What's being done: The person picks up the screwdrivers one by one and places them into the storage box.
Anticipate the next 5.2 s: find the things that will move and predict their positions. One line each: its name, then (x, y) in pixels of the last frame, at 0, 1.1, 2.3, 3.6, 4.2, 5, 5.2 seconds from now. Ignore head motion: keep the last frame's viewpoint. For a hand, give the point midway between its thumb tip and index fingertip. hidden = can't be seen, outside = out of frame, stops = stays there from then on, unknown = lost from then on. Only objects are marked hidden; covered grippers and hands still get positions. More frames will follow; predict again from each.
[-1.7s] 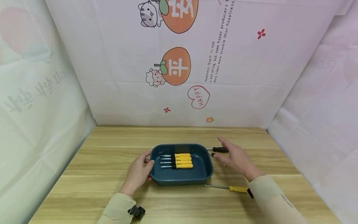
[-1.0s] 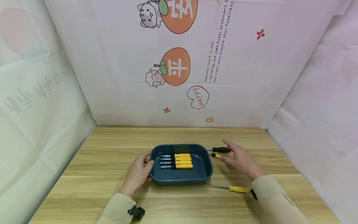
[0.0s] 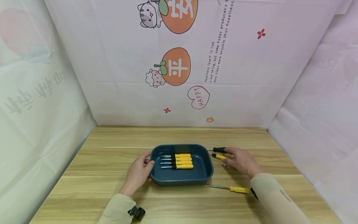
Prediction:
yellow screwdriver with black collar: (215, 156) (216, 155) (216, 155) (218, 148) (214, 146) (203, 146) (200, 147)
right hand: (227, 155) (227, 160) (229, 161) (230, 154) (225, 152) (215, 153) (212, 153)

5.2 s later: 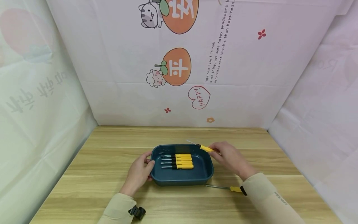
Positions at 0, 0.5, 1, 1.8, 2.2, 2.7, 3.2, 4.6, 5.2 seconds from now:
yellow screwdriver with black collar: (200, 147) (192, 149) (187, 153) (179, 160) (177, 162) (176, 167) (176, 169) stops
right hand: (212, 153) (205, 155) (199, 158) (192, 163) (191, 165) (190, 167) (190, 169) stops

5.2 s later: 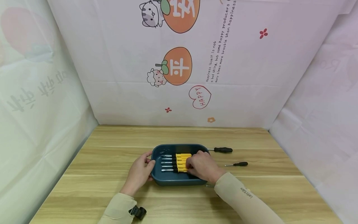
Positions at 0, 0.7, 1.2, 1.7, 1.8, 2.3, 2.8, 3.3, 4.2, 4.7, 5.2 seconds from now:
right hand: (191, 170) (190, 171) (190, 169) (191, 160) (192, 158) (202, 156) (210, 159) (220, 163) (231, 173) (234, 178) (235, 183)

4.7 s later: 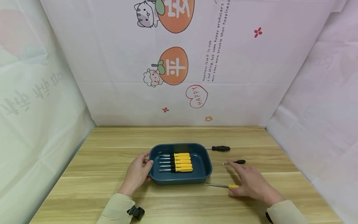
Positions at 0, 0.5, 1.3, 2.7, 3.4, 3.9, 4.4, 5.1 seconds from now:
long all-yellow-handled screwdriver: (227, 186) (227, 186) (226, 187) (226, 184) (228, 188) (221, 188) (208, 179) (191, 167)
right hand: (231, 176) (233, 181) (237, 190) (237, 188) (241, 191) (236, 190) (226, 182) (209, 170)

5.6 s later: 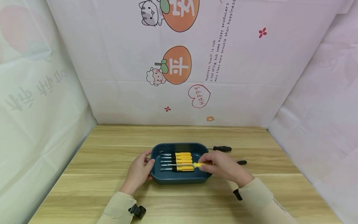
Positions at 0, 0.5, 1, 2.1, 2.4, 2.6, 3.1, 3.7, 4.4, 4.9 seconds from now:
long all-yellow-handled screwdriver: (192, 165) (188, 165) (183, 167) (178, 171) stops
right hand: (203, 167) (198, 167) (192, 169) (187, 172) stops

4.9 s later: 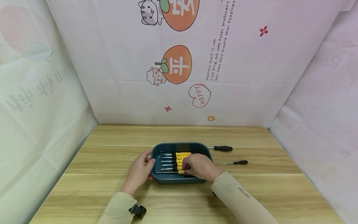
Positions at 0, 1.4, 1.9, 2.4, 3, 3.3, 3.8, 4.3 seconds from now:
right hand: (187, 172) (193, 161) (203, 154) (214, 145) (221, 143) (223, 144) stops

